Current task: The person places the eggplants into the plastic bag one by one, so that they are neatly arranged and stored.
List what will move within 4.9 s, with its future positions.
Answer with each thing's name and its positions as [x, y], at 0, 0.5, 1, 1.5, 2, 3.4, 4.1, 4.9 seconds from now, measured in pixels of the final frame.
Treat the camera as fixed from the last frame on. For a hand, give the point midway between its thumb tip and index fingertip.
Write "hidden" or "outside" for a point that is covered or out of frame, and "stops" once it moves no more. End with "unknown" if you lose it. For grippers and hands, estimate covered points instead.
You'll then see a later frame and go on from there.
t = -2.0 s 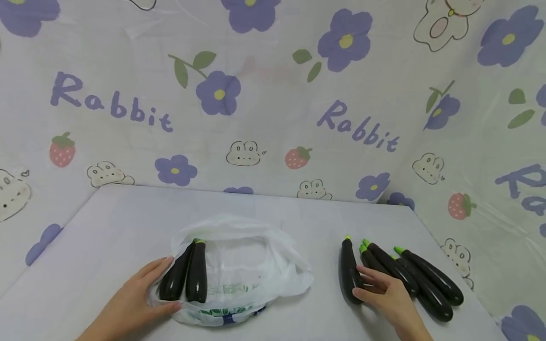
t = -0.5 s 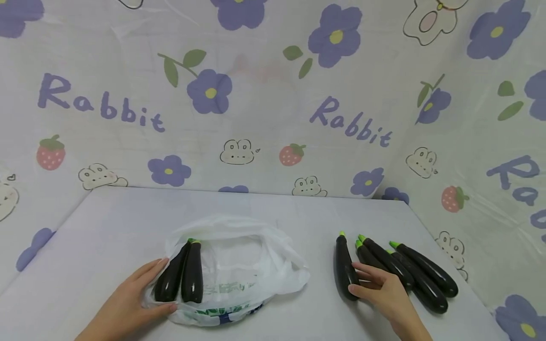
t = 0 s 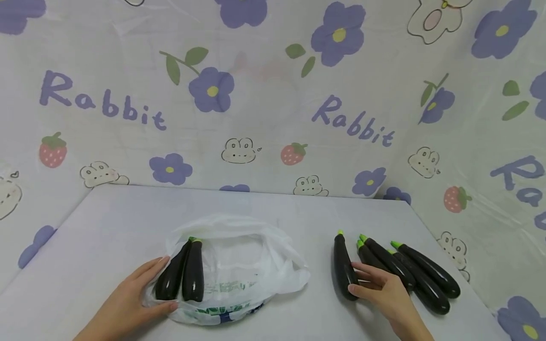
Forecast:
dark purple eggplant: [344, 267] [341, 267] [335, 267] [307, 273] [249, 275] [213, 269] stops
right hand: [346, 265] [344, 264] [342, 263] [320, 266] [268, 268] [229, 264] [229, 263] [280, 267]

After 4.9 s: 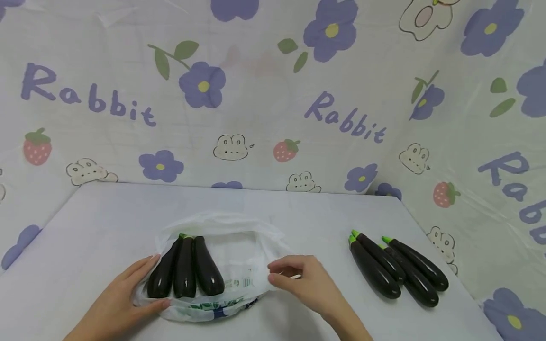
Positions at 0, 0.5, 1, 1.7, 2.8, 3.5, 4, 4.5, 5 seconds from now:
dark purple eggplant: [420, 263] [420, 263] [420, 263] [415, 264] [416, 262] [396, 245] [353, 239] [323, 253] [309, 264]
right hand: [273, 264] [360, 241] [397, 238] [401, 244] [401, 241] [385, 227] [351, 225] [321, 232] [308, 239]

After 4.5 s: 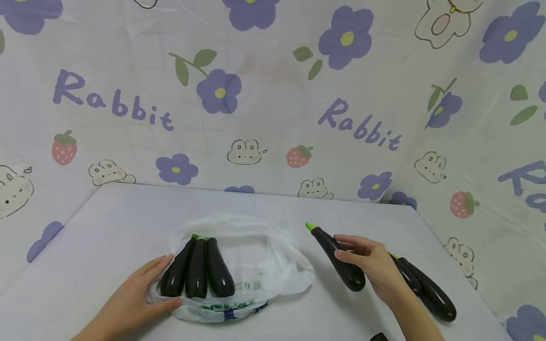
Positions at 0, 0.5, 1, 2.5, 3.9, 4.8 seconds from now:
dark purple eggplant: [338, 258] [323, 267] [317, 272] [247, 272] [237, 267] [236, 267]
right hand: [334, 237] [320, 245] [314, 248] [252, 251] [246, 262] [246, 260]

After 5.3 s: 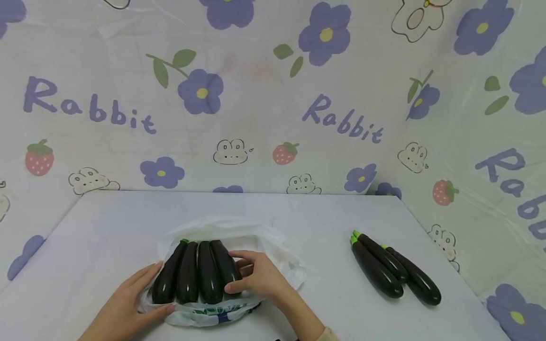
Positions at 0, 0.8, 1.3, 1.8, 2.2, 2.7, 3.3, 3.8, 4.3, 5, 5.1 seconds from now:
right hand: [236, 261] [238, 256] [316, 244] [381, 236] [397, 242] [402, 254] [401, 258] [401, 258] [401, 259] [407, 258] [407, 258]

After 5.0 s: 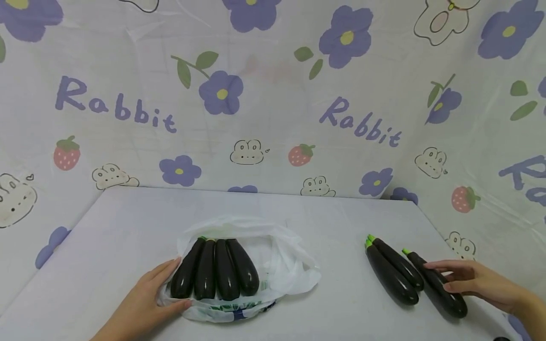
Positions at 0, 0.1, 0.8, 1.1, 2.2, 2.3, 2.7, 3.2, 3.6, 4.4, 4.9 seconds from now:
dark purple eggplant: [438, 285] [439, 284] [438, 281] [432, 281] [402, 290] [399, 293] [389, 299] [377, 302] [373, 302] [328, 291] [287, 280]
right hand: [424, 265] [424, 264] [427, 260] [422, 260] [399, 271] [396, 272] [387, 277] [375, 278] [370, 279] [326, 272] [287, 261]

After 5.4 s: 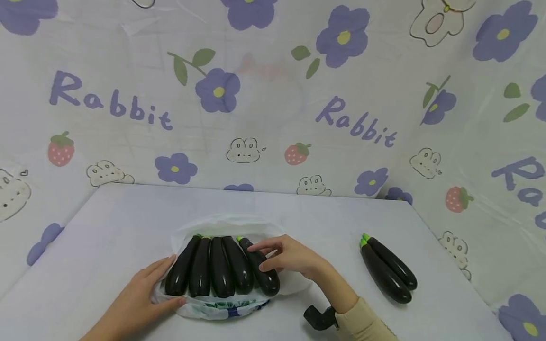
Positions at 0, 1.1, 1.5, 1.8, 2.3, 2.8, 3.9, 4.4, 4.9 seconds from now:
right hand: [261, 250] [258, 244] [258, 244] [258, 245] [258, 244] [262, 243] [374, 251] [392, 258] [394, 260]

